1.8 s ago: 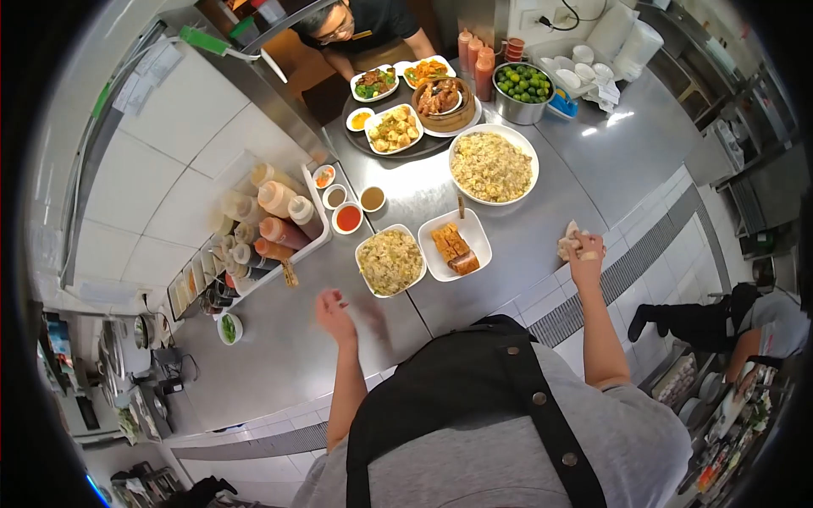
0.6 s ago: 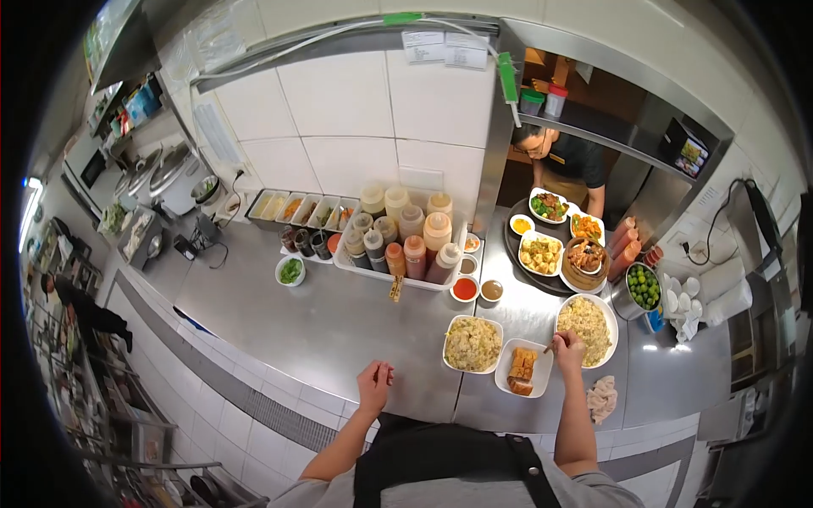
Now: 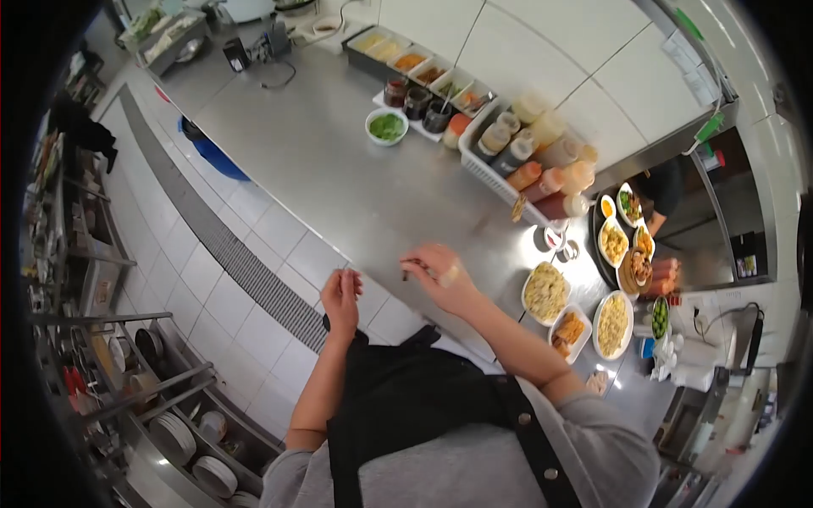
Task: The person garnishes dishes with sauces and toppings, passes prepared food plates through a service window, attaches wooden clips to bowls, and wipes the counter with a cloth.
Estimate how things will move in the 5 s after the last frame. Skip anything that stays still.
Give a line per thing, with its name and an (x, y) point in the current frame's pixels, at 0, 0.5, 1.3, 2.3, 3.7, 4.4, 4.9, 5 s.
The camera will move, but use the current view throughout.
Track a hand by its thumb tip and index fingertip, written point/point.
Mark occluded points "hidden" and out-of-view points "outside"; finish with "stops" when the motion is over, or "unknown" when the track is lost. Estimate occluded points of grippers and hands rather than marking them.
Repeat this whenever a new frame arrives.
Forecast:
wooden clip: (405, 272) (350, 249) (294, 225) (292, 222) (332, 289) hidden hidden hidden
wooden clip with dark markings: hidden hidden hidden hidden (331, 322) (324, 387) (308, 372) (293, 351)
left hand: (347, 271)/(358, 277) (286, 277)/(287, 281) (319, 225)/(320, 220) (337, 239)/(341, 235) (322, 332)/(320, 325) (316, 393)/(317, 390) (297, 375)/(298, 371) (287, 352)/(286, 347)
right hand: (408, 267)/(410, 264) (293, 235)/(291, 228) (281, 221)/(285, 217) (280, 219)/(282, 213) (322, 289)/(320, 284) (330, 253)/(328, 246) (301, 270)/(298, 264) (297, 265)/(295, 260)

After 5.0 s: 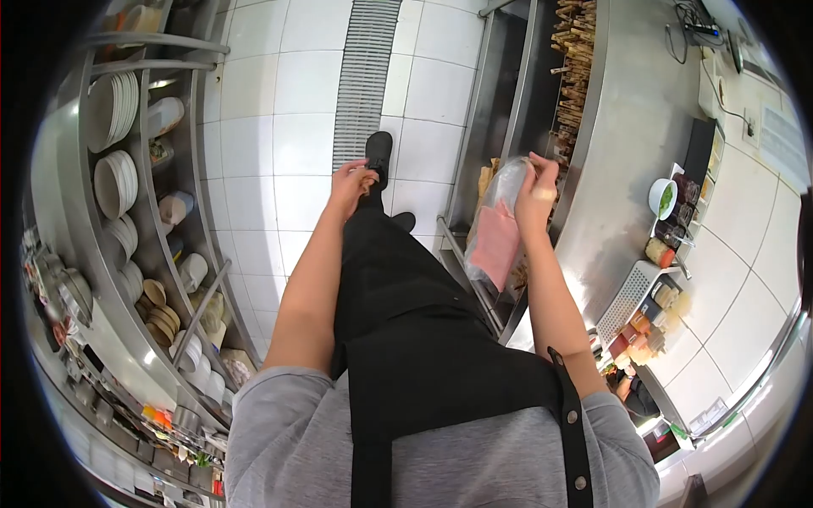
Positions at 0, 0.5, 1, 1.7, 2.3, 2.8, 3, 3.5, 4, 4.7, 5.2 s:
wooden clip with dark markings: (371, 175) (568, 177) (557, 174) (554, 159) (549, 160) hidden hidden hidden hidden (523, 386) (553, 407)
left hand: (364, 169)/(368, 161) (566, 160)/(561, 159) (554, 153)/(547, 148) (554, 148)/(554, 146) (554, 149)/(552, 151) (553, 151)/(549, 151) (554, 151)/(550, 151) (551, 147)/(551, 149) (433, 165)/(430, 169) (530, 392)/(532, 387) (540, 399)/(544, 394)
right hand: (530, 168)/(534, 160) (567, 193)/(579, 187) (555, 176)/(561, 171) (550, 160)/(556, 163) (549, 164)/(549, 166) (555, 169)/(546, 165) (555, 160)/(550, 158) (553, 157)/(554, 159) (468, 284)/(473, 266) (524, 399)/(526, 394) (554, 415)/(554, 415)

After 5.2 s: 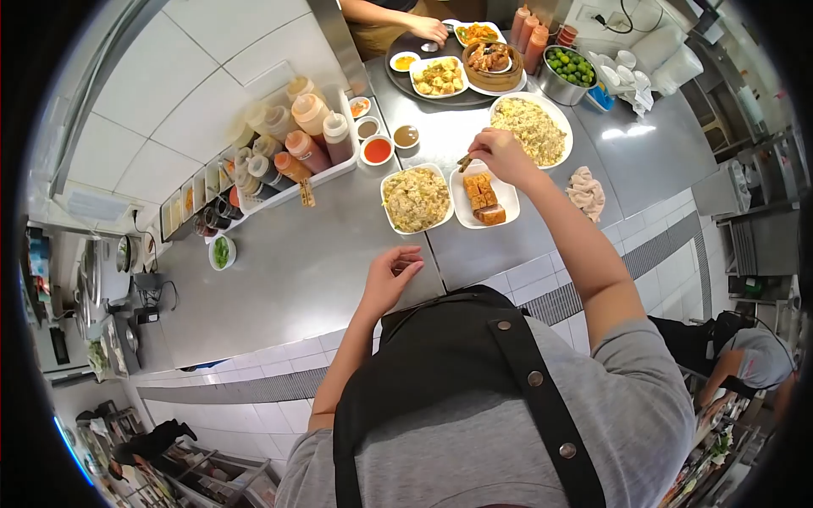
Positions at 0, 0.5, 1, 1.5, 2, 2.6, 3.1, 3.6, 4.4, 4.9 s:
left hand: (419, 264)/(419, 249) (406, 296)/(405, 286) (353, 246)/(351, 250) (329, 251)/(325, 259) (344, 288)/(345, 289) (331, 279)/(339, 290) (373, 224)/(369, 215) (376, 220)/(372, 212) (374, 217)/(365, 207) (399, 246)/(386, 240)
right hand: (475, 155)/(476, 151) (467, 136)/(467, 114) (555, 211)/(558, 204) (560, 206)/(568, 196) (522, 218)/(522, 205) (562, 216)/(577, 197) (521, 204)/(520, 203) (532, 238)/(542, 223) (547, 240)/(547, 230) (585, 203)/(592, 194)

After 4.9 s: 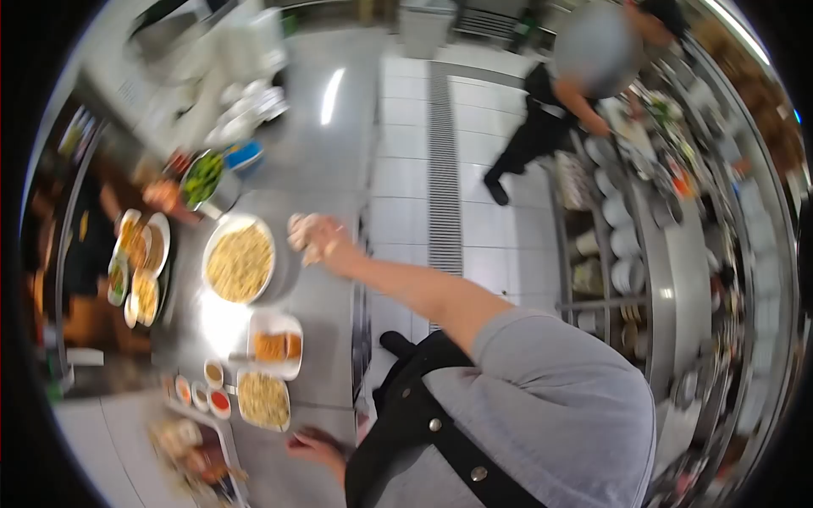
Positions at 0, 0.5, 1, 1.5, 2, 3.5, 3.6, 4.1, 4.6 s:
white square dish of roast pork: (276, 345) (276, 345) (276, 345) (276, 345) (276, 345) (276, 345) (276, 345) (276, 345) (273, 326)
white square bowl of fried rice: (263, 400) (263, 400) (263, 400) (263, 400) (263, 400) (263, 400) (263, 400) (263, 400) (260, 382)
left hand: (296, 434)/(290, 437) (322, 414)/(302, 415) (319, 412)/(305, 417) (318, 414)/(312, 422) (316, 418)/(314, 427) (316, 428)/(320, 432) (310, 433)/(316, 433) (277, 436)/(269, 424) (271, 413)/(260, 406)
right hand: (314, 247)/(309, 233) (316, 255)/(316, 230) (316, 254)/(317, 231) (317, 254)/(316, 230) (316, 256)/(313, 232) (445, 381)/(450, 371) (418, 371)/(420, 361) (306, 333)/(304, 315) (293, 302)/(289, 303)

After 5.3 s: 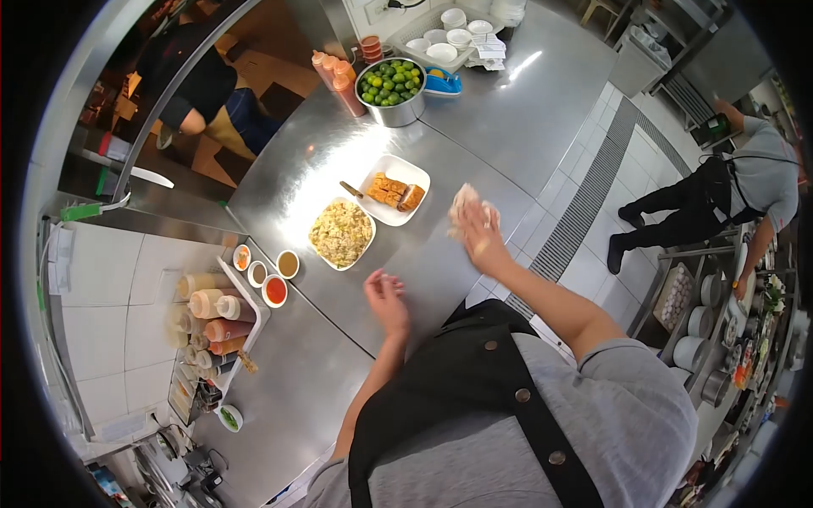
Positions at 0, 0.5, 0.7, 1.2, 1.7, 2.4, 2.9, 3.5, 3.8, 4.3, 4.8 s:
crumpled beige cloth: (467, 212) (448, 247) (503, 172) (478, 189) (373, 319) (394, 343) (395, 349) (382, 350) (385, 352) (381, 356) (377, 354)
left hand: (390, 277)/(382, 268) (439, 271)/(441, 253) (418, 305)/(417, 293) (379, 330)/(359, 315) (387, 359)/(374, 328) (385, 338)/(387, 333) (383, 347)/(382, 344) (392, 364)/(380, 350) (383, 360)/(383, 349) (379, 361)/(378, 356) (373, 364)/(375, 356)
right hand: (467, 235)/(462, 214) (462, 256)/(448, 235) (508, 184)/(512, 157) (465, 208)/(485, 187) (387, 356)/(376, 343) (433, 398)/(427, 395) (508, 388)/(509, 385) (467, 347)/(469, 338) (470, 368)/(473, 362) (494, 383)/(499, 377) (465, 375)/(468, 366)

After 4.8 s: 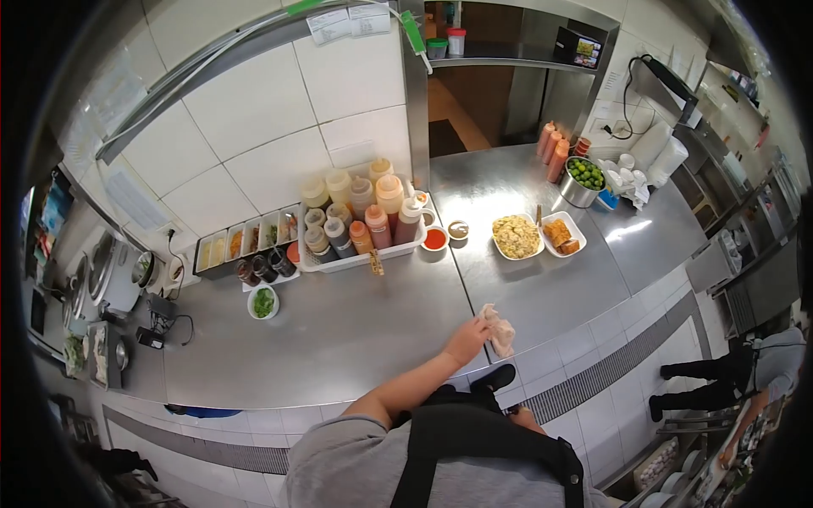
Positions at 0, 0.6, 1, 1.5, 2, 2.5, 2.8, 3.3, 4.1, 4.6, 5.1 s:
crumpled beige cloth: (497, 330) (448, 302) (456, 301) (456, 301) (456, 301) (456, 301) (453, 303) (446, 296) (391, 271) stops
white square dish of roast pork: (561, 235) (561, 235) (561, 235) (562, 234) (547, 199) (544, 191) stops
white square bowl of fried rice: (516, 236) (516, 236) (516, 236) (516, 236) (513, 208) (508, 202) stops
left hand: (485, 339)/(492, 332) (456, 317)/(454, 309) (502, 318)/(501, 293) (519, 257)/(495, 249) (518, 225)/(505, 213) (493, 293)/(490, 283) (472, 318)/(469, 306) (483, 334)/(465, 304) (482, 401)/(484, 381) (406, 425)/(406, 414) (479, 409)/(477, 407)
right hand: (507, 414)/(511, 409) (523, 438)/(524, 441) (594, 345)/(604, 339) (588, 242)/(585, 244) (572, 201)/(569, 206) (568, 281)/(575, 260) (565, 283)/(577, 266) (535, 425)/(552, 417) (507, 469)/(513, 463) outside (526, 468)/(531, 463)

